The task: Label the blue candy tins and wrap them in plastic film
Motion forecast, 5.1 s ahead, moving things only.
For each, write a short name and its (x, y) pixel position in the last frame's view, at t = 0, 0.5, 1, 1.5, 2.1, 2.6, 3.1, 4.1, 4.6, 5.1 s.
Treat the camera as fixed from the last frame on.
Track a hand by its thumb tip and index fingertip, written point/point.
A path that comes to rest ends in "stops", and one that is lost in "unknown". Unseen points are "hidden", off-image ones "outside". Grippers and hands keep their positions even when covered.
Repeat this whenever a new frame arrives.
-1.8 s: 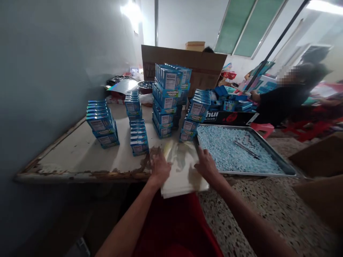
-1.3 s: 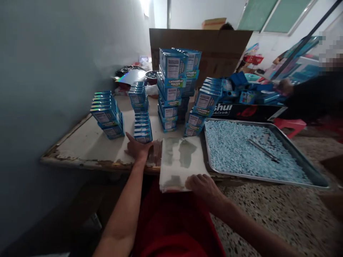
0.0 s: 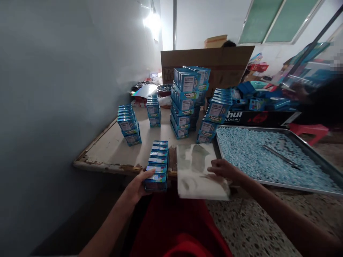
tray of blue candy tins: (158, 166) (156, 175) (159, 179) (159, 180) (156, 171) (154, 165) (156, 171) (159, 185) (162, 194) (157, 158)
clear plastic film sleeve: (201, 171) (169, 90) (152, 151) (151, 148) (154, 143) (153, 136) (157, 137) (161, 149) (163, 179) (157, 157)
left hand: (154, 170)/(156, 170) (152, 184)/(150, 176) (145, 188)/(152, 183) (146, 153)/(148, 152) (145, 153)/(146, 154) (144, 156)/(143, 151) (146, 164)/(144, 160) (150, 176)/(150, 177) (151, 211)/(154, 212) (147, 183)/(143, 176)
right hand: (208, 172)/(217, 174) (171, 125)/(173, 129) (159, 153)/(158, 153) (156, 154)/(155, 156) (168, 153)/(168, 156) (166, 152)/(162, 146) (169, 160)/(165, 152) (174, 169)/(175, 174) (180, 206)/(181, 210) (172, 181)/(175, 186)

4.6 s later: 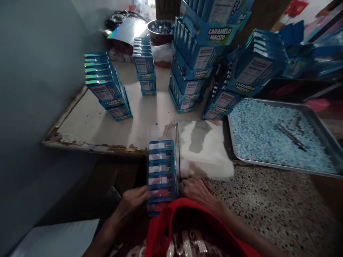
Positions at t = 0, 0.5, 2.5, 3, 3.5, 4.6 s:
tray of blue candy tins: (162, 176) (156, 140) (60, 135) (68, 114) stops
tray of blue candy tins: (103, 79) (103, 79) (103, 79) (103, 79) (103, 79) (141, 138)
clear plastic film sleeve: (162, 161) (155, 140) (41, 135) hidden hidden hidden
left hand: (151, 197)/(155, 196) (144, 172)/(139, 162) (36, 125)/(46, 123) unknown
right hand: (181, 187)/(182, 190) (175, 169)/(178, 173) (81, 190)/(81, 163) (209, 156)/(207, 150) (213, 181)/(202, 177) (231, 124)/(231, 130)

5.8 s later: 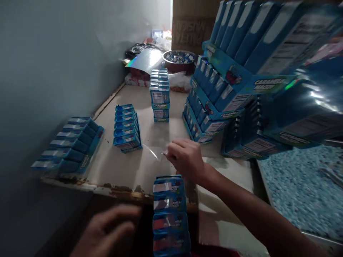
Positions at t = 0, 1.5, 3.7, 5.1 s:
tray of blue candy tins: (170, 214) (168, 216) (174, 247) (176, 206)
clear plastic film sleeve: (158, 156) (166, 158) (176, 238) (176, 205)
left hand: (138, 221)/(141, 212) (155, 176)/(156, 174) outside (153, 244)/(152, 240)
right hand: (166, 150)/(171, 156) (183, 172)/(182, 175) outside (203, 253)/(195, 254)

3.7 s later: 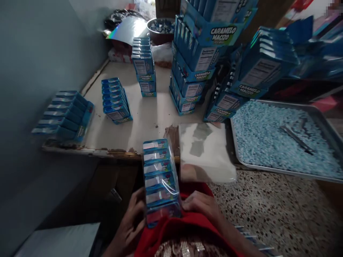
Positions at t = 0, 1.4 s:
tray of blue candy tins: (160, 182) (157, 148)
clear plastic film sleeve: (160, 175) (157, 148)
left hand: (149, 217)/(149, 210) (141, 175)/(139, 170)
right hand: (184, 207)/(182, 212) (177, 174)/(169, 172)

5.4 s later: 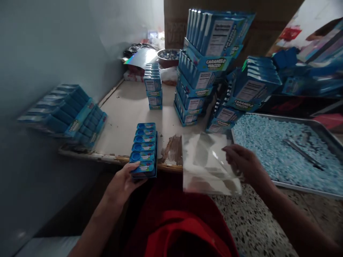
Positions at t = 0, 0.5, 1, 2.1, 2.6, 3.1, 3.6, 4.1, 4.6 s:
tray of blue candy tins: (144, 150) (144, 170) (142, 168) (136, 159) (135, 157) (139, 154) (145, 148) (150, 160) (151, 163)
clear plastic film sleeve: (214, 163) (145, 115) (135, 137) (132, 127) (132, 123) (140, 122) (145, 119) (151, 127) (152, 130)
left hand: (138, 164)/(141, 161) (136, 187)/(136, 172) (118, 167)/(117, 166) unknown
right hand: (226, 149)/(224, 153) (147, 115)/(147, 116) (140, 137)/(144, 139) (148, 135)/(146, 137) (145, 135)/(141, 132) (152, 128)/(151, 131) (159, 133)/(155, 129) (162, 136)/(166, 136) (161, 146)/(161, 149)

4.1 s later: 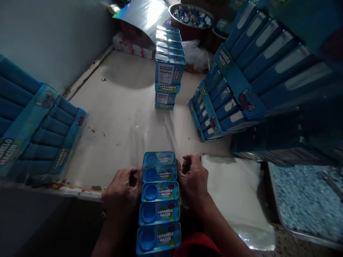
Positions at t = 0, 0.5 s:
right hand: (178, 161)/(182, 161) (177, 179)/(177, 186)

